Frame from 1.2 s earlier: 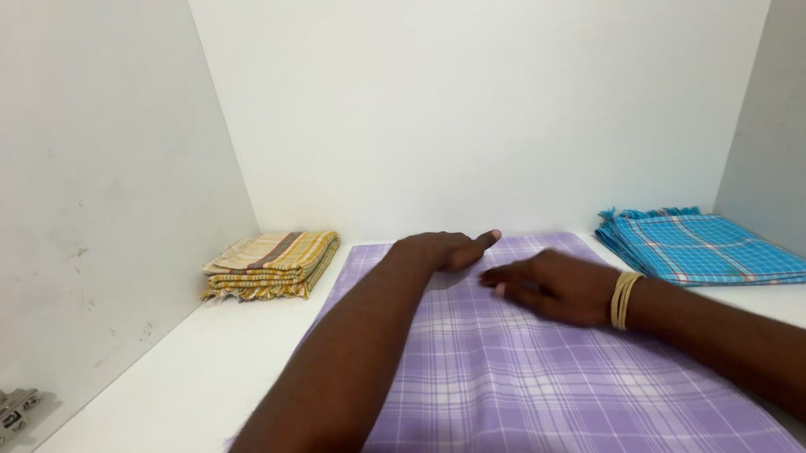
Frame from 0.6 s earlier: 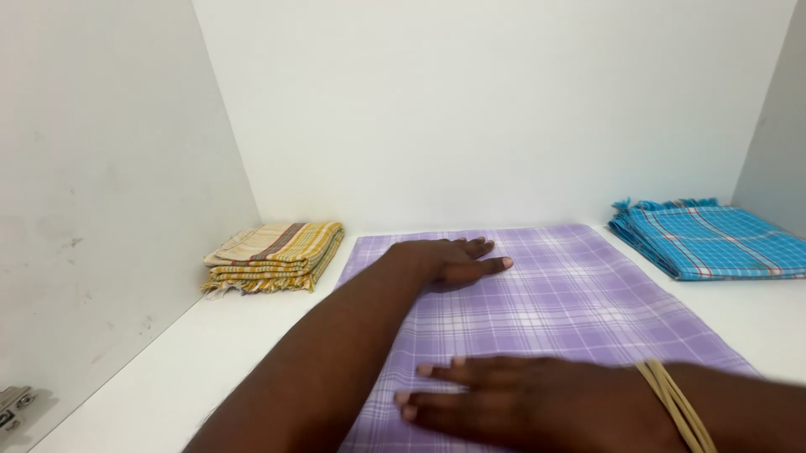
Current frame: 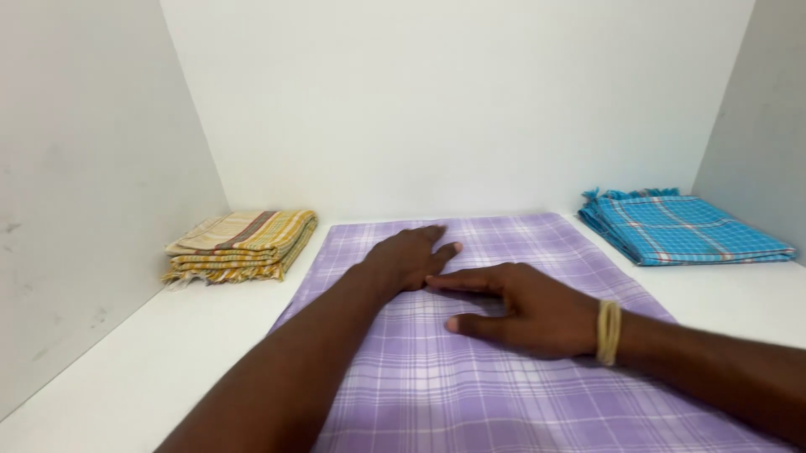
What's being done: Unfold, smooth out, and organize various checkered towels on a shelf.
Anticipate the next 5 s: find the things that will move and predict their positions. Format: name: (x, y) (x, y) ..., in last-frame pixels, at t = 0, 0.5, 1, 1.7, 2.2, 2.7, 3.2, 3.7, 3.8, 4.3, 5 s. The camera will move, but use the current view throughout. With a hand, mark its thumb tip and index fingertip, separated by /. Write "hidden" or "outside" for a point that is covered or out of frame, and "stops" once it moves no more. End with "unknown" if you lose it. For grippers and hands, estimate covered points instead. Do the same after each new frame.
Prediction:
purple checkered towel: (463, 312) (463, 312) (463, 312) (463, 312) (463, 312) (463, 312) (463, 312) (463, 312) (463, 312) (437, 314) (470, 312)
left hand: (458, 247)/(443, 228) (452, 244)/(433, 229) (451, 245)/(434, 235) (541, 288)/(529, 252) (690, 380)/(656, 304) outside/(763, 403) outside/(735, 354) (671, 369)/(644, 320) (656, 343)/(637, 313) (559, 236)/(572, 248) (402, 260)/(387, 243)
right hand: (445, 328)/(423, 286) (497, 254)/(512, 230) (504, 254)/(495, 237) (562, 236)/(540, 226) (568, 241)/(543, 229) (564, 238)/(538, 225) (552, 237)/(541, 207) (570, 233)/(577, 229) (566, 231)/(578, 232) (559, 210)/(537, 221) (617, 312)/(572, 259)

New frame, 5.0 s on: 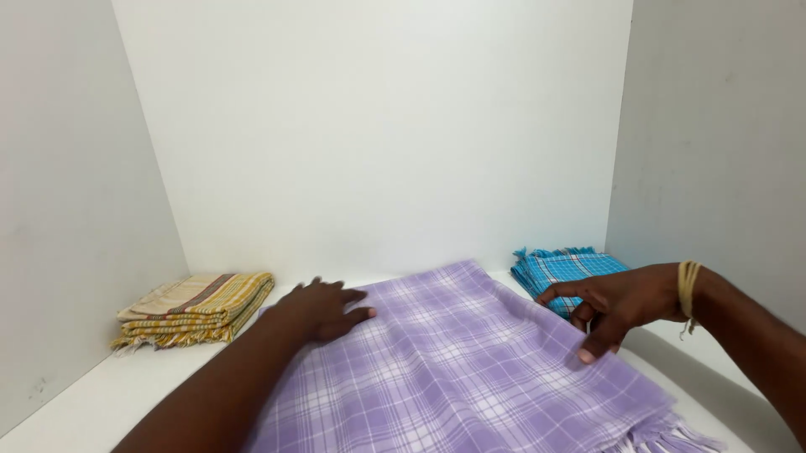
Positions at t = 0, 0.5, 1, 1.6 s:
purple checkered towel: (441, 365) (451, 348) (554, 337) (562, 306)
left hand: (376, 312)/(362, 295) (337, 294)/(336, 292) (391, 317)/(389, 297) (503, 357)/(495, 358)
right hand: (580, 358)/(538, 305) (613, 355)/(581, 305) (642, 234)/(623, 237) (598, 248)/(598, 236)

